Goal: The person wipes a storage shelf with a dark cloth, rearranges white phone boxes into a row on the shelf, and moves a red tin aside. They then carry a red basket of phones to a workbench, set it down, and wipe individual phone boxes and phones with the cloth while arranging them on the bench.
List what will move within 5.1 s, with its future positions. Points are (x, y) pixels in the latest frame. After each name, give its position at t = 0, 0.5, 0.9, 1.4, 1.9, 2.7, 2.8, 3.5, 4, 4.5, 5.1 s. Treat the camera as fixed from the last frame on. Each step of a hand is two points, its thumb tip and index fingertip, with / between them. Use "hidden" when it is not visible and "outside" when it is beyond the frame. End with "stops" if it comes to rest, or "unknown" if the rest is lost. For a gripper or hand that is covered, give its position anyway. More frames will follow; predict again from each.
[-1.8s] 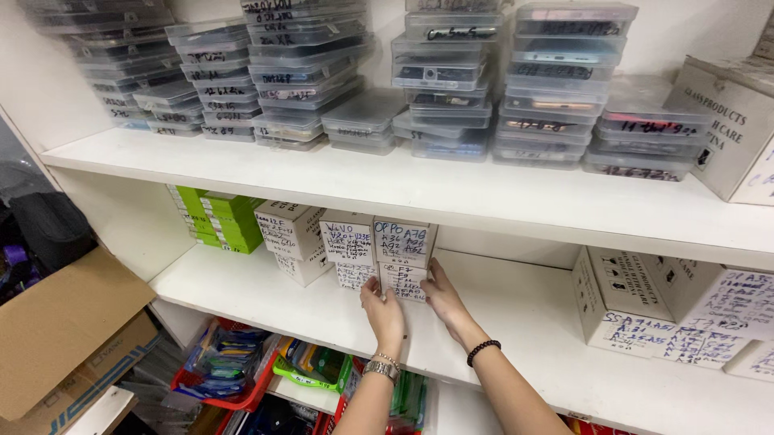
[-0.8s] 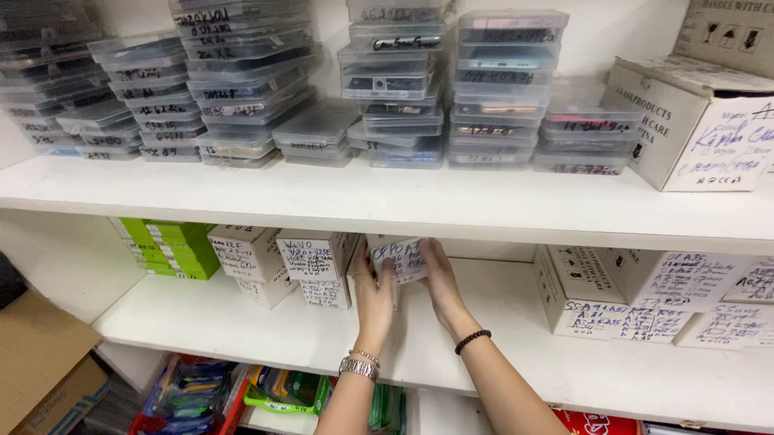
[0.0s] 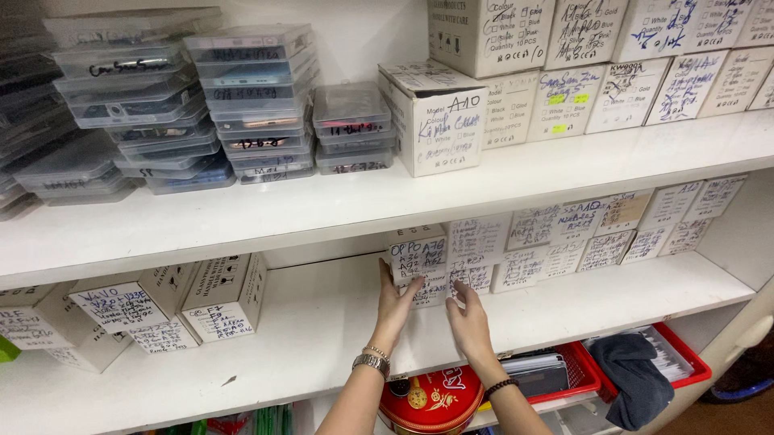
white box labeled F7 F9: (225, 302) (225, 302) (225, 302) (225, 302) (225, 302) (224, 299) (234, 298) (352, 286) (327, 297) stops
white box labeled VIVO: (135, 296) (135, 296) (135, 296) (135, 296) (135, 296) (135, 296) (135, 296) (135, 296) (135, 296) (155, 299) (316, 265)
left hand: (422, 277)/(384, 254) (413, 290)/(394, 270) (404, 285)/(367, 259) (397, 259)/(370, 240) (284, 313)/(251, 308) (245, 322)/(221, 316) (249, 317)/(233, 315) (362, 286)/(342, 270) (248, 305)/(181, 319) (215, 302)/(128, 314) (331, 274)/(291, 254)
right hand: (449, 294)/(458, 278) (422, 294)/(435, 281) (427, 288)/(438, 276) (429, 292)/(438, 281) (353, 305)/(346, 308) (256, 288)/(276, 273) (270, 286)/(285, 274) (392, 299)/(404, 284) (334, 307)/(328, 315) (260, 306)/(260, 298) (338, 257)/(359, 246)

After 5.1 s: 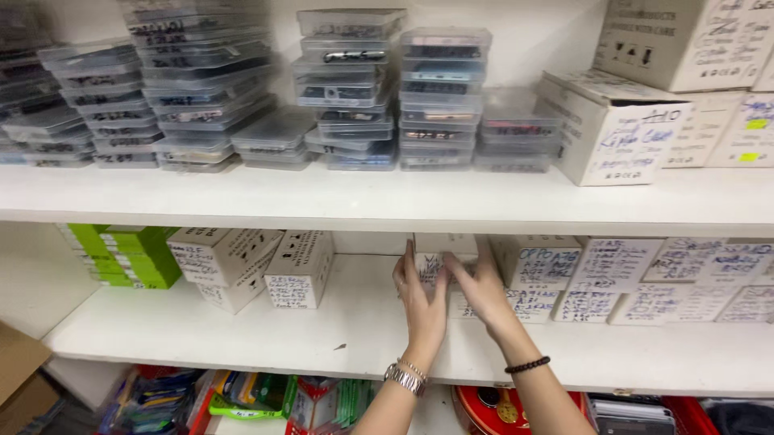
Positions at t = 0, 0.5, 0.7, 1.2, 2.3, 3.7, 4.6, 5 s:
white box labeled VIVO: (444, 260) (487, 259) stops
white box with dense blue writing: (299, 273) (299, 273) (299, 273) (309, 270) (423, 288) (428, 299) stops
white box labeled Reno 12F: (218, 255) (218, 255) (218, 255) (218, 255) (218, 255) (423, 268) (430, 253) (430, 253)
white box labeled Reno 4 Reno 5: (235, 290) (235, 290) (235, 290) (235, 290) (235, 290) (235, 290) (237, 264) (351, 272)
left hand: (444, 272)/(408, 245) (473, 271)/(445, 248) (427, 274)/(389, 255) (331, 286)/(265, 265) (411, 261)/(402, 243) (428, 280)/(395, 244) (254, 273)/(170, 256) (375, 300)/(327, 269)
right hand: (452, 257)/(466, 250) (491, 289)/(502, 266) (468, 300)/(468, 286) (408, 314)/(402, 307) (482, 333)/(475, 332) (443, 280)/(461, 258) (395, 312)/(392, 296) (398, 324)/(395, 312)

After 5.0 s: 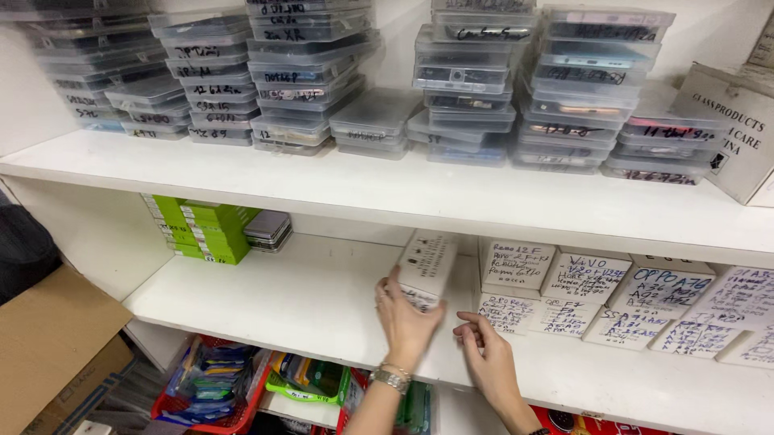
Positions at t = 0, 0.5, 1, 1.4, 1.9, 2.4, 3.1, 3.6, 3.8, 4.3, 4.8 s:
white box labeled Reno 4 Reno 5: (423, 272) (453, 274) (457, 280) stops
round red Melody cookie tin: (580, 423) (580, 423) (580, 423) outside outside outside (360, 306) (366, 274) stops
left hand: (442, 302)/(394, 264) (471, 312)/(432, 265) (534, 421)/(531, 415) (531, 400)/(494, 389) (476, 431)/(463, 424) outside/(270, 434) (299, 296)/(296, 285) (322, 265)/(301, 259) (313, 263)/(292, 260) (437, 391)/(429, 368) outside
right hand: (464, 331)/(460, 317) (491, 354)/(487, 343) outside (636, 422)/(643, 413) outside outside (407, 310)/(417, 297) (393, 300)/(419, 278) (398, 305)/(415, 284) (468, 386)/(455, 379) outside

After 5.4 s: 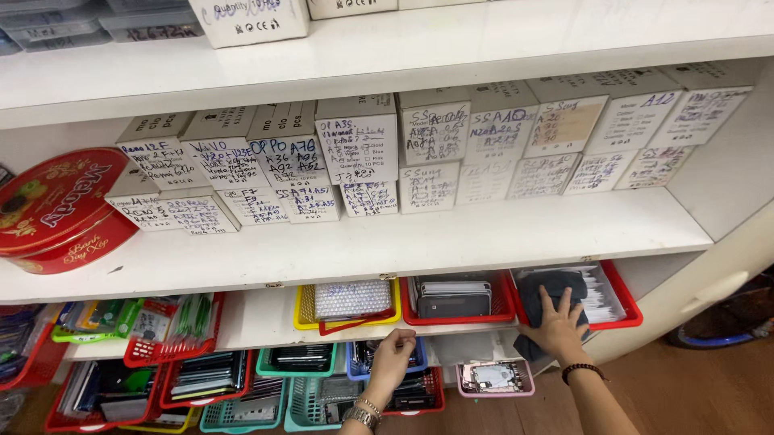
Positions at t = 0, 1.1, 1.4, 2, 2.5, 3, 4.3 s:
dark grey cloth: (550, 308) (410, 355) (393, 333) (365, 383) (438, 385) (515, 364) (573, 411)
yellow basket with bubble-wrapped parts: (348, 303) (348, 303) (349, 307) (303, 335) (326, 311) stops
red basket of phone back covers: (456, 298) (456, 298) (456, 298) (456, 298) (456, 298) (456, 304) (430, 385)
stack of phone back covers, grey in front: hidden hidden hidden hidden hidden (453, 309) (431, 433)
left hand: (415, 336)/(416, 329) (332, 322)/(332, 327) (314, 312)/(326, 316) (256, 355)/(269, 360) (304, 334)/(320, 339) (432, 309)/(436, 309) (377, 426)/(382, 388)
right hand: (511, 325)/(541, 278) (419, 334)/(435, 320) (409, 316)/(433, 309) (381, 349)/(380, 348) (467, 367)/(455, 361) (534, 345)/(528, 338) (580, 408)/(572, 383)

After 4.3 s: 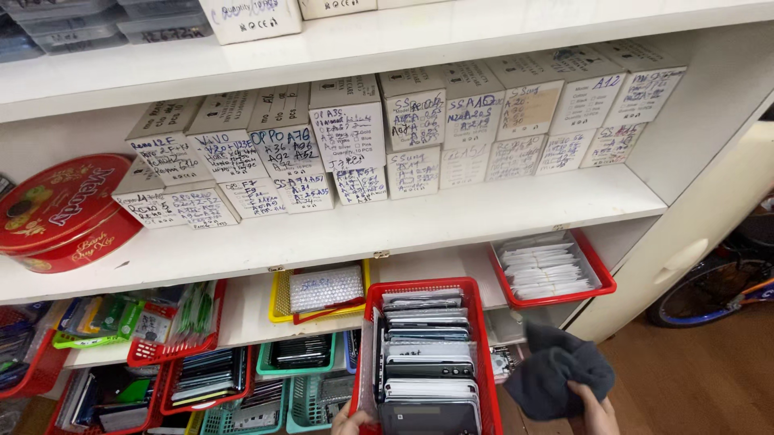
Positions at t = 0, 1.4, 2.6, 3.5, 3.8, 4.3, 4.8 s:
dark grey cloth: (556, 372) (378, 346) outside hidden hidden hidden hidden
red basket of phone back covers: (424, 360) (255, 364) outside outside hidden hidden hidden
stack of phone back covers, grey in front: (428, 408) (281, 404) outside outside hidden hidden hidden
left hand: (376, 406)/(379, 372) (159, 417)/(184, 397) (427, 394)/(413, 367) outside unknown
right hand: (563, 370)/(556, 352) (353, 287)/(338, 302) outside/(597, 422) unknown

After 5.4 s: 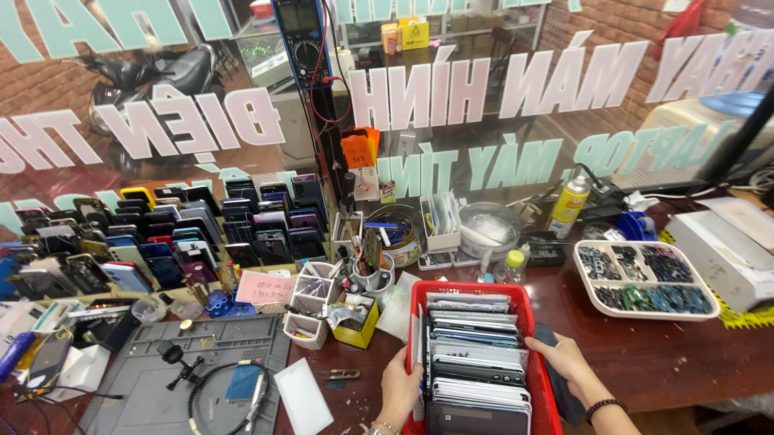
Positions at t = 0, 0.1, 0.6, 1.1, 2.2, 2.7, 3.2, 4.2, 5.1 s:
dark grey cloth: (559, 375) (550, 354) (559, 337) (565, 346) (544, 328) (540, 331) (542, 331) (541, 330) (604, 361)
red basket of phone back covers: (475, 362) (475, 338) (490, 335) (490, 330) (499, 332) stops
stack of phone back covers, grey in front: (479, 411) (479, 387) (499, 385) (501, 383) (502, 375) (503, 384) (507, 389) (506, 387) (547, 314)
left hand: (417, 361)/(410, 343) (422, 349)/(417, 332) (448, 350)/(428, 337) (451, 347)/(431, 331) (497, 385)/(491, 366) (491, 398)/(488, 354) (498, 407)/(492, 370) (500, 411)/(498, 361) (546, 300)/(532, 302)
right hand: (526, 339)/(526, 339) (521, 323)/(523, 319) (532, 324)/(538, 316) (535, 328)/(545, 312) (518, 318)/(527, 308) (512, 319)/(519, 308) (517, 319)/(526, 310) (518, 321)/(526, 310) (584, 313)/(563, 311)

